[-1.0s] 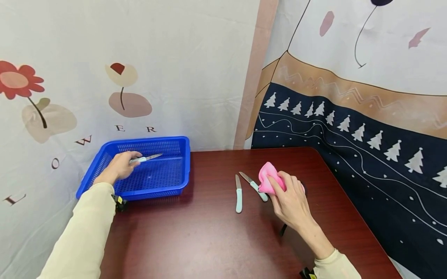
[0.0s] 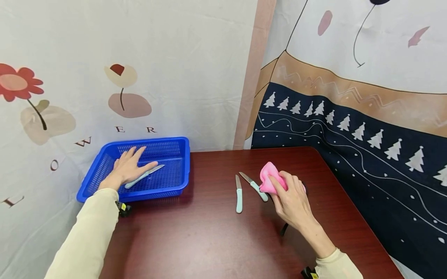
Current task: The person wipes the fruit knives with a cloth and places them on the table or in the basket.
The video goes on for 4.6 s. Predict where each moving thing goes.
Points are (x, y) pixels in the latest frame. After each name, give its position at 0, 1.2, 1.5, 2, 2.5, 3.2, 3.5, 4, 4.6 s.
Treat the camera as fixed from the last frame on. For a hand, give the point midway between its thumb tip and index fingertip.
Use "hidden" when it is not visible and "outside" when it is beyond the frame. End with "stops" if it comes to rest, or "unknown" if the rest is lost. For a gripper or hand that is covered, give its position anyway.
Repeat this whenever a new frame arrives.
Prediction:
fruit knife with pale mint handle: (239, 194) (239, 194) (239, 194) (239, 194) (239, 194) (237, 193) (236, 193) (226, 194) (220, 187)
pink cloth: (271, 177) (288, 178) (289, 179) (290, 180) (288, 180) (290, 181) (290, 182) (288, 181) (280, 180)
left hand: (143, 155) (214, 167) (228, 182) (234, 192) (234, 201) (229, 199) (225, 198) (216, 199) (209, 191)
right hand: (265, 185) (282, 184) (283, 185) (284, 186) (283, 187) (284, 187) (284, 188) (283, 188) (275, 187)

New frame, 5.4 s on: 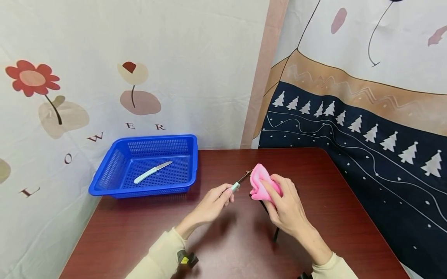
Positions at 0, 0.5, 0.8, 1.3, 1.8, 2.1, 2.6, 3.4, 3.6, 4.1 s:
fruit knife with pale mint handle: (235, 187) (237, 196) (236, 197) (239, 194) (239, 194) (236, 193) (232, 200) (238, 194) stops
pink cloth: (263, 183) (248, 190) (249, 190) (259, 181) (271, 173) (260, 181) (245, 193) (255, 182) (259, 179) (270, 173)
left hand: (228, 193) (231, 198) (232, 200) (232, 203) (231, 204) (232, 201) (231, 204) (232, 203) (232, 204) (231, 200)
right hand: (256, 190) (243, 196) (244, 196) (254, 189) (266, 180) (254, 188) (240, 199) (251, 190) (255, 186) (264, 181)

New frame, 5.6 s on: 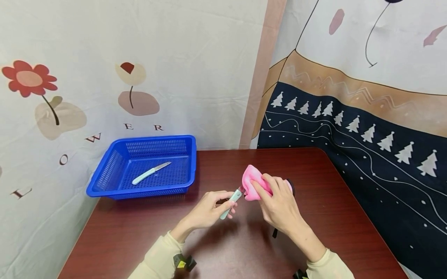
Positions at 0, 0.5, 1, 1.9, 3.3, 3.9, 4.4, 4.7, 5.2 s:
pink cloth: (254, 183) (266, 174) (263, 177) (248, 189) (272, 172) (249, 189) (247, 191) (249, 189) (256, 182)
right hand: (250, 191) (261, 181) (257, 184) (244, 194) (268, 178) (245, 194) (243, 197) (244, 194) (252, 189)

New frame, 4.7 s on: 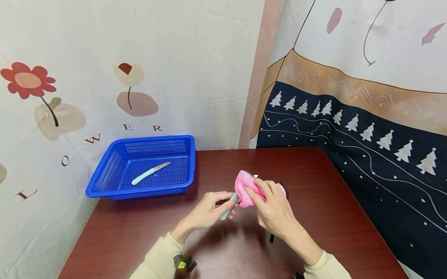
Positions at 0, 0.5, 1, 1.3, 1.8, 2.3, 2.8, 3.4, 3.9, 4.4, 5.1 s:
fruit knife with pale mint handle: (235, 198) (237, 195) (236, 197) (234, 195) (230, 189) stops
pink cloth: (247, 189) (255, 181) (266, 173) (272, 173) (275, 171) (262, 179) (242, 191) (244, 188) (255, 181) (270, 173) (242, 188)
left hand: (232, 204) (231, 205) (229, 206) (229, 202) (223, 194) (223, 191) stops
right hand: (243, 194) (250, 189) (262, 181) (268, 180) (270, 179) (258, 185) (239, 197) (241, 195) (251, 188) (265, 180) (239, 194)

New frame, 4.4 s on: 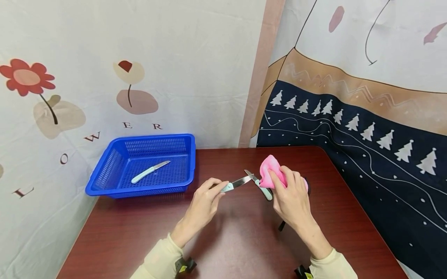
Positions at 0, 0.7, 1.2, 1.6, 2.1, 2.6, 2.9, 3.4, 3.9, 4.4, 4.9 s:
pink cloth: (271, 172) (243, 188) (242, 188) (248, 183) (257, 178) (268, 171) (257, 178) (239, 190) (243, 186) (250, 180) (263, 172)
right hand: (266, 179) (240, 193) (239, 193) (246, 190) (253, 185) (264, 178) (253, 184) (236, 195) (239, 192) (247, 187) (257, 180)

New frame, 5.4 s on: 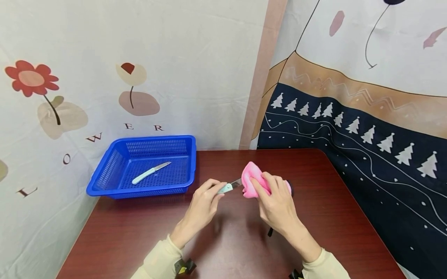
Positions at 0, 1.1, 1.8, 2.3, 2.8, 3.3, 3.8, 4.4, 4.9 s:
fruit knife with pale mint handle: (228, 187) (228, 186) (227, 187) (227, 186) (223, 190) (228, 187) (228, 186) (225, 187) (197, 174)
pink cloth: (254, 180) (246, 184) (266, 171) (252, 178) (237, 191) (243, 186) (252, 180) (266, 173) (274, 174)
left hand: (218, 189) (218, 189) (217, 189) (217, 189) (218, 189) (219, 188) (218, 189) (215, 189) (187, 177)
right hand: (249, 186) (243, 192) (261, 178) (248, 185) (234, 196) (240, 193) (249, 187) (261, 180) (269, 182)

